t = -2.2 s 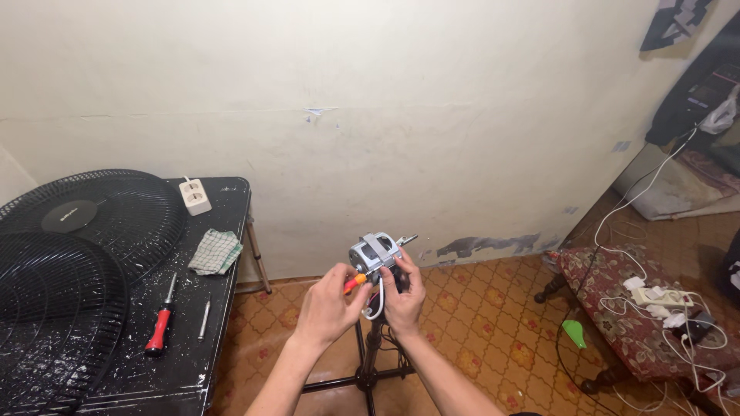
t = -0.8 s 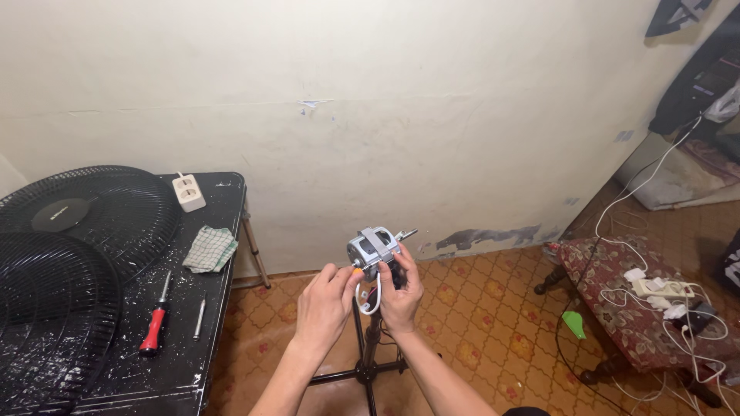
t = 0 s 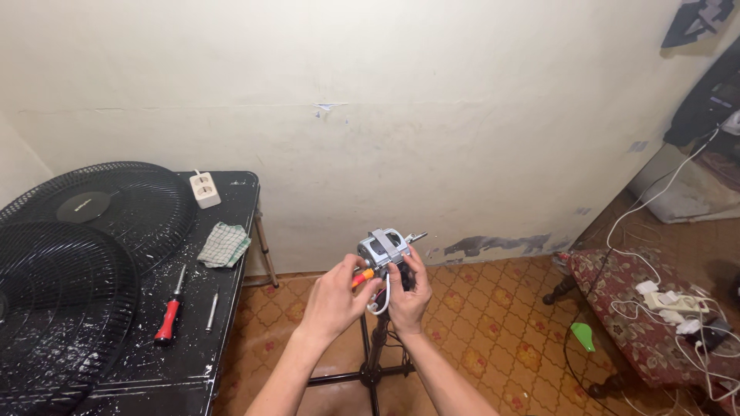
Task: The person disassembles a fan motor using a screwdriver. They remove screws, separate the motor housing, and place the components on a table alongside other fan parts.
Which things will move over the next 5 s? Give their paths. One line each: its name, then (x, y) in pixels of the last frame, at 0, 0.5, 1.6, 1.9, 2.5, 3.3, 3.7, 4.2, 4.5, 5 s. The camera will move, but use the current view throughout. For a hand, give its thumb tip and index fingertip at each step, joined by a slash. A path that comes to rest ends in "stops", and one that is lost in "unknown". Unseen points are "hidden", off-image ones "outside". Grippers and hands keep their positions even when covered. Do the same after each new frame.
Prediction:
small orange and red screwdriver: (364, 276) (363, 278) (366, 272) (366, 268) (365, 272) (338, 274) (326, 275) (200, 295) (190, 302) (192, 304)
left hand: (374, 277)/(364, 269) (373, 281)/(362, 268) (373, 281)/(362, 264) (370, 276)/(361, 266) (370, 281)/(357, 267) (363, 288)/(375, 260) (326, 283)/(318, 274) (205, 301)/(197, 296) (194, 309)/(183, 302) (199, 311)/(187, 308)

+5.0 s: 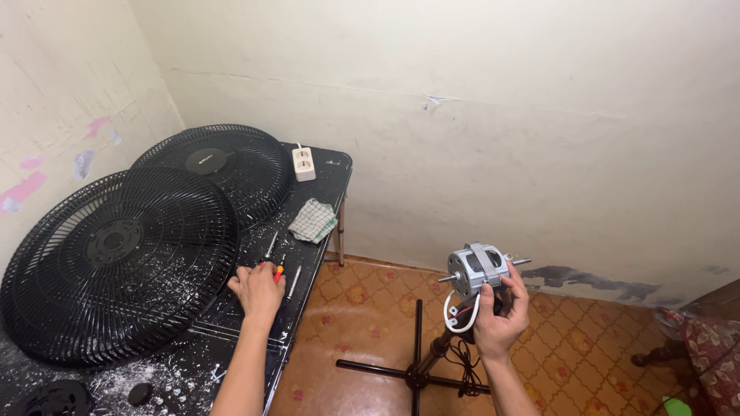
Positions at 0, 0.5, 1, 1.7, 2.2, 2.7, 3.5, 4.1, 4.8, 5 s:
silver fan motor on black stand: (478, 267) (475, 268) (488, 270) (498, 275) (498, 275) (494, 275) (489, 276) (488, 275) (482, 276) (482, 277)
small silver screw: hidden hidden hidden hidden hidden hidden hidden hidden (443, 248) (426, 244)
left hand: (283, 279)/(274, 273) (285, 265)/(277, 266) (471, 296)/(480, 276) (479, 297)/(485, 281) (478, 290)/(480, 277) (477, 290)/(479, 275) (475, 289)/(475, 273) (461, 281)/(457, 272) (441, 250)/(439, 252) (425, 247)/(425, 240)

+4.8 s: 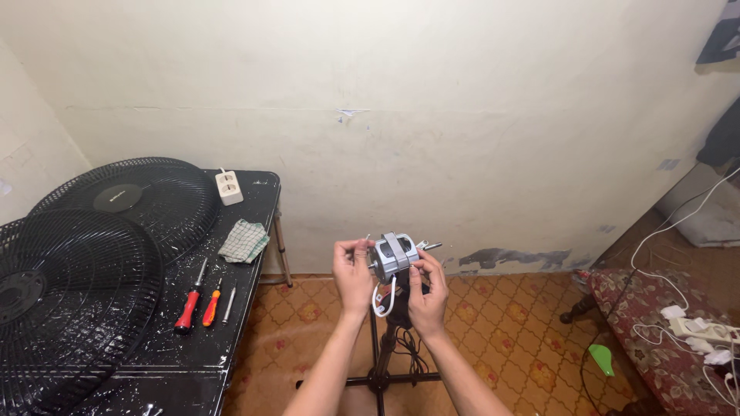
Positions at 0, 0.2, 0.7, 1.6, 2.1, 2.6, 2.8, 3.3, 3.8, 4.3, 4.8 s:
small silver screw: (365, 239) (351, 238) (338, 247) (365, 260) (374, 267) (383, 295) (387, 296) (375, 293) (359, 295) (358, 313) (358, 318)
small silver nut: hidden hidden hidden hidden (377, 299) (380, 300) (384, 302) (371, 300) (356, 302) (357, 319) (347, 312)
left hand: (363, 241)/(363, 243) (350, 241)/(350, 236) (334, 246)/(345, 249) (362, 262)/(373, 261) (354, 263)/(375, 248) (352, 264)/(394, 244) (351, 264)/(394, 244) (322, 269)/(369, 237) (299, 281)/(343, 238) (308, 290)/(350, 255) (295, 289)/(335, 249)
right hand: (414, 268)/(413, 265) (415, 267)/(414, 264) (417, 271)/(419, 267) (379, 277)/(381, 265) (388, 277)/(386, 264) (397, 296)/(383, 286) (401, 292)/(392, 278) (408, 298)/(400, 290) (388, 329)/(379, 309) (366, 314)/(360, 302) (360, 324)/(362, 314)

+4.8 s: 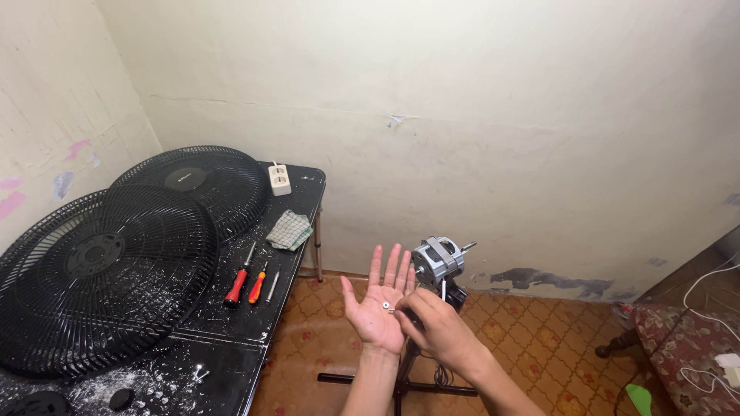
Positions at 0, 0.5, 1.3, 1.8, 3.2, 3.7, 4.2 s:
small silver screw: (397, 311) (393, 310) (395, 307) hidden (364, 316) (368, 301) (335, 305)
small silver nut: (385, 305) (389, 311) (391, 308) hidden (360, 315) hidden hidden
left hand: (340, 276)/(380, 244) (343, 275)/(389, 246) (356, 272)/(399, 252) (383, 283)/(390, 286) (315, 262)/(368, 230) (358, 286)/(366, 282) (329, 308)/(331, 300)
right hand: (398, 317)/(400, 308) (398, 318)/(399, 307) (394, 321)/(399, 314) (396, 303)/(398, 294) (368, 322)/(369, 313) (372, 308)/(375, 299) (339, 309)/(339, 299)

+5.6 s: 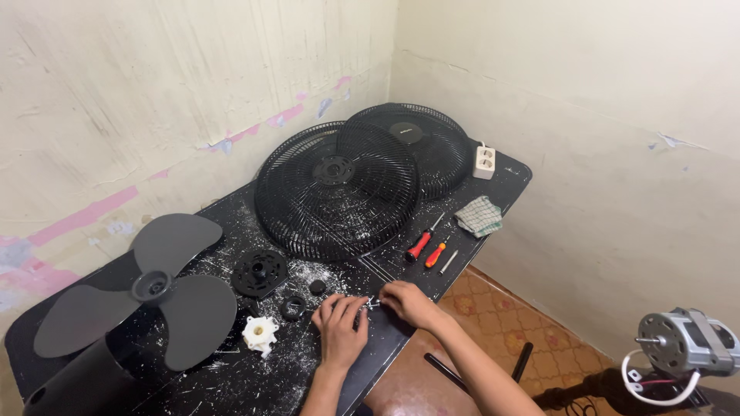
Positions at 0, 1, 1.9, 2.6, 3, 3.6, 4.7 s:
silver fan motor on black stand: (688, 343) (688, 343) (688, 343) (688, 343) (688, 343) (688, 343) (716, 320)
left hand: (364, 311)/(365, 299) (375, 310)/(370, 304) (376, 314)/(367, 288) (372, 308)/(366, 307) (426, 314)/(417, 312) (579, 399)/(581, 357) (616, 391)/(634, 363)
right hand: (383, 300)/(384, 296) (380, 297)/(381, 293) (394, 298)/(390, 294) (494, 334)/(500, 334) (670, 387)/(679, 382) (635, 410)/(665, 372) (608, 378)/(646, 386)

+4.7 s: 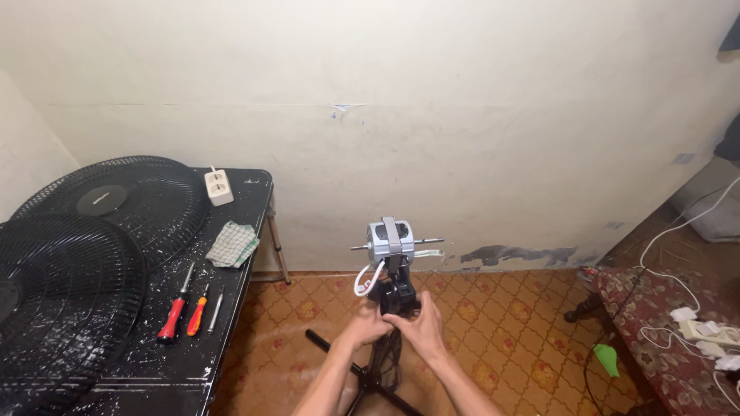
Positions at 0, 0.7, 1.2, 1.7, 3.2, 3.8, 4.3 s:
silver fan motor on black stand: (390, 243) (366, 255) (358, 267) (371, 272) (389, 268) stops
left hand: (400, 317)/(399, 288) (372, 337)/(372, 307) (332, 262)/(338, 239) (375, 276)/(356, 259) (397, 278)/(374, 249) (389, 278)/(376, 242) (385, 279)/(371, 241)
right hand: (386, 316)/(410, 301) (377, 318)/(405, 299) (364, 303)/(401, 259) (367, 294)/(401, 239) (405, 313)/(409, 309) (429, 280)/(437, 278) (401, 288)/(403, 234)

